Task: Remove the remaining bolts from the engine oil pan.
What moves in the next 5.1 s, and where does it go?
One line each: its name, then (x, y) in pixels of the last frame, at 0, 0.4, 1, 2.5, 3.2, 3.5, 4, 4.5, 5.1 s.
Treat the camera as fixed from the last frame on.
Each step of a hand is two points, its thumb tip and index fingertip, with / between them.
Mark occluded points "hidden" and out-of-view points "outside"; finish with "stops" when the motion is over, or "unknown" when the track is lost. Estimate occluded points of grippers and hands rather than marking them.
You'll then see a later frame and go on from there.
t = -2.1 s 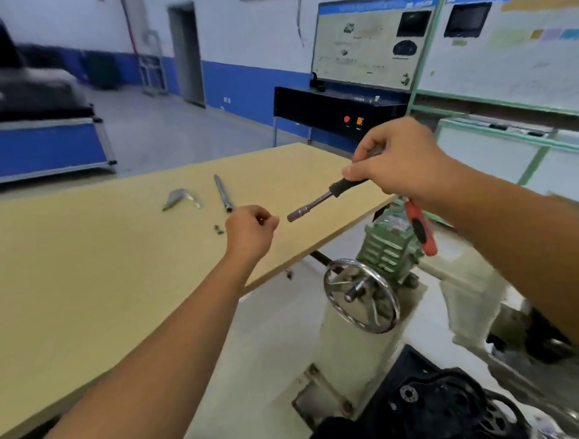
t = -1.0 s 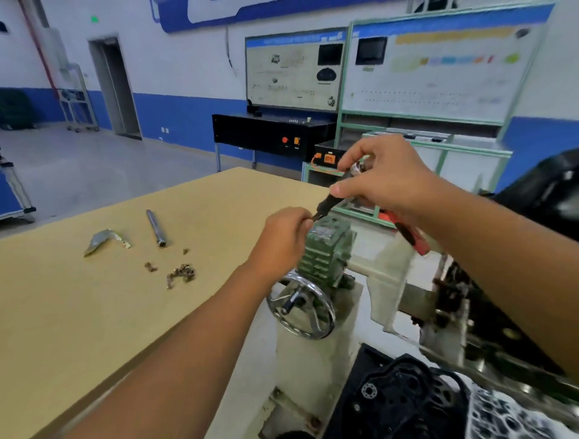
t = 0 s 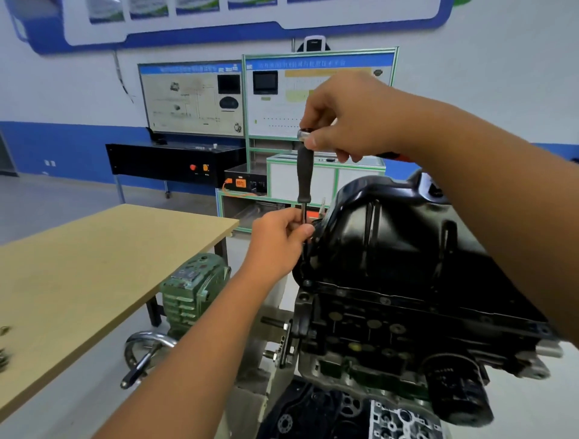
red-handled ratchet with black-grip socket extension: (305, 165) (309, 164) (305, 163) (306, 155) (304, 156) (316, 160) (302, 156) (290, 156) (319, 158)
left hand: (307, 226)/(307, 228) (311, 227)/(299, 236) (311, 225)/(304, 236) (317, 214)/(302, 218) (304, 206)/(309, 214) (314, 214)/(309, 217) (308, 206)/(308, 208) (303, 204)/(295, 209) (320, 207)/(311, 216)
right hand: (308, 138)/(308, 131) (308, 156)/(295, 147) (336, 129)/(323, 146) (362, 155)/(342, 136) (357, 148)/(343, 134) (355, 146)/(348, 132) (354, 142)/(345, 132) (357, 127)/(343, 117) (351, 140)/(343, 129)

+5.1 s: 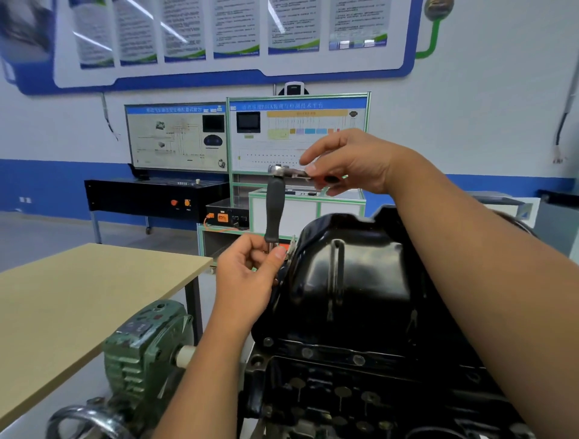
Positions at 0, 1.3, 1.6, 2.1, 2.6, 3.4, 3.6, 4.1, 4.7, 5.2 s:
red-handled ratchet with black-grip socket extension: (276, 196) (259, 196) (257, 196) (260, 195) (264, 197) (269, 197) (270, 196) (251, 196) (249, 196) (259, 197)
left hand: (279, 248)/(268, 260) (266, 255)/(267, 252) (266, 253)/(264, 251) (267, 256)/(272, 256) (268, 259)/(269, 258) (271, 260)/(273, 261) (273, 261)/(272, 263) (263, 259)/(271, 254) (262, 259)/(271, 259) (271, 260)/(269, 260)
right hand: (309, 176)/(301, 165) (315, 179)/(306, 158) (322, 181)/(298, 159) (314, 178)/(305, 162) (315, 186)/(299, 171) (320, 194)/(294, 173) (311, 185)/(306, 167) (326, 170)/(302, 146) (315, 172)/(307, 159) (319, 184)/(294, 168)

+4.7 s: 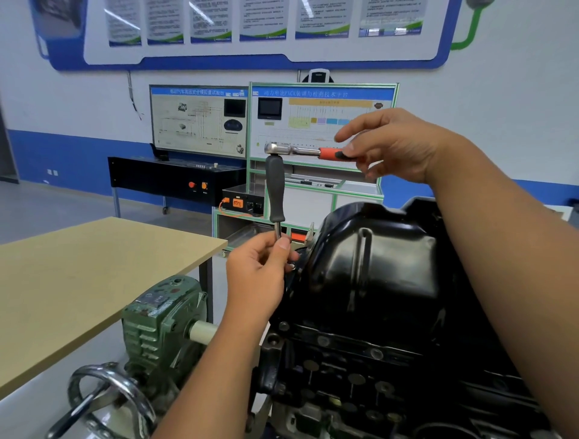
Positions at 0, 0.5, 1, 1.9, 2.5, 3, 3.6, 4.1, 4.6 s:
red-handled ratchet with black-grip socket extension: (275, 177) (286, 177) (283, 177) (279, 178) (290, 179) (284, 176) (282, 178) (309, 181) (290, 179)
left hand: (282, 241)/(292, 241) (292, 243)/(290, 243) (291, 244)/(287, 246) (288, 245)/(294, 244) (292, 241)/(297, 243) (285, 240)/(291, 245) (293, 242)/(288, 250) (297, 243)/(300, 247) (293, 241)/(285, 251)
right hand: (344, 157)/(337, 142) (349, 168)/(324, 150) (347, 166)/(328, 148) (346, 159)/(337, 146) (352, 170)/(324, 145) (346, 168)/(333, 150) (340, 167)/(327, 154) (343, 161)/(332, 143) (357, 167)/(331, 141)

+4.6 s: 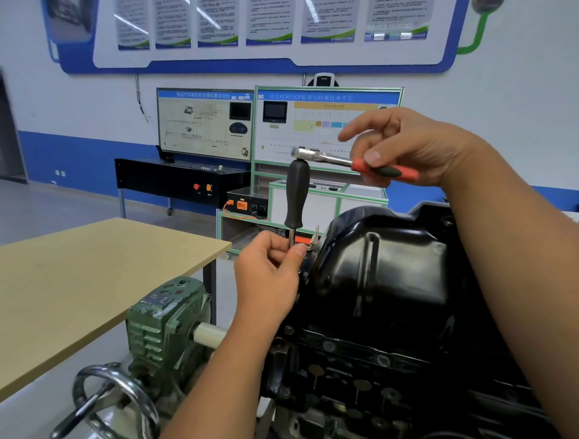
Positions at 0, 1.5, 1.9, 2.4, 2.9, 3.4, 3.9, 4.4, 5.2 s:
left hand: (300, 244)/(292, 254) (294, 243)/(291, 254) (300, 245)/(292, 256) (298, 243)/(305, 259) (292, 246)/(297, 252) (298, 243)/(288, 254) (303, 244)/(289, 255) (303, 243)/(312, 248) (301, 244)/(297, 255)
right hand: (366, 171)/(340, 145) (354, 167)/(343, 148) (354, 167)/(340, 146) (351, 174)/(339, 156) (362, 173)/(342, 149) (356, 172)/(338, 150) (359, 181)/(328, 162) (351, 166)/(343, 152) (354, 180)/(337, 160)

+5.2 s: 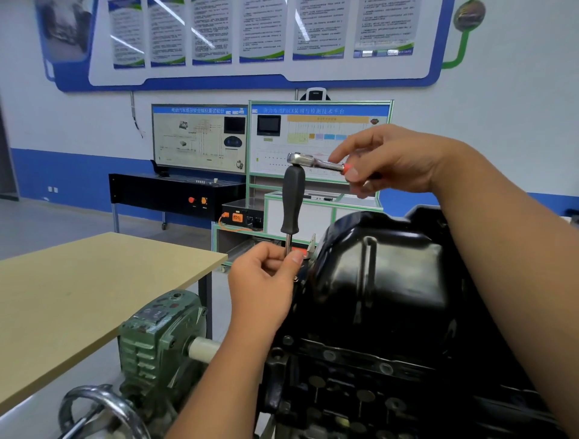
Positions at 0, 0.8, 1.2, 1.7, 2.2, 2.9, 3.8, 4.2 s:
red-handled ratchet with black-grip socket extension: (293, 187) (284, 188) (289, 188) (295, 188) (284, 188) (282, 187) (282, 191) (289, 191)
left hand: (297, 251)/(293, 262) (296, 249)/(282, 265) (296, 248)/(286, 263) (298, 247)/(300, 246) (295, 248)/(285, 258) (291, 253)/(282, 255) (292, 251)/(305, 242) (297, 253)/(299, 245)
right hand: (348, 185)/(330, 166) (358, 181)/(325, 162) (361, 189)/(322, 167) (346, 172)/(335, 152) (358, 179)/(331, 169) (346, 185)/(337, 179) (338, 180)/(326, 172) (300, 180)/(307, 180)

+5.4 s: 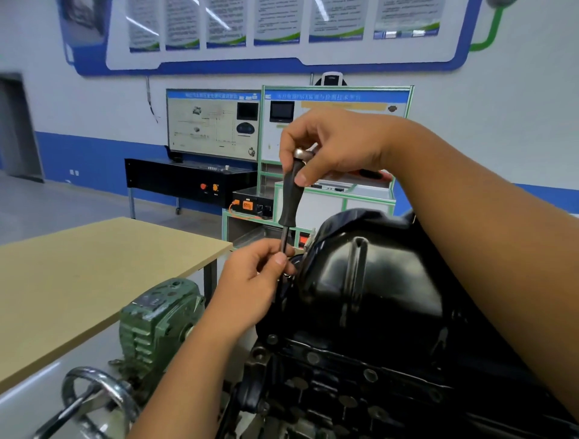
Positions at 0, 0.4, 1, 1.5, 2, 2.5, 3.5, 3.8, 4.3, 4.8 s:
red-handled ratchet with black-grip socket extension: (293, 187) (300, 194) (301, 192) (300, 191) (305, 196) (304, 198) (305, 200) (307, 193) (319, 185) (316, 189)
left hand: (282, 254)/(296, 248) (278, 265)/(290, 256) (277, 272)/(281, 280) (258, 297)/(282, 291) (266, 300)/(270, 289) (267, 302)/(265, 285) (268, 303)/(275, 309) (258, 292)/(273, 292) (278, 276)/(285, 278) (275, 273)/(276, 277)
right hand: (299, 184)/(290, 172) (292, 193)/(284, 178) (300, 202)/(288, 179) (292, 196)/(280, 177) (275, 180)/(285, 181) (276, 187)/(284, 183) (276, 185)/(283, 191) (295, 188)/(291, 174) (303, 180)/(307, 169) (300, 180)/(305, 175)

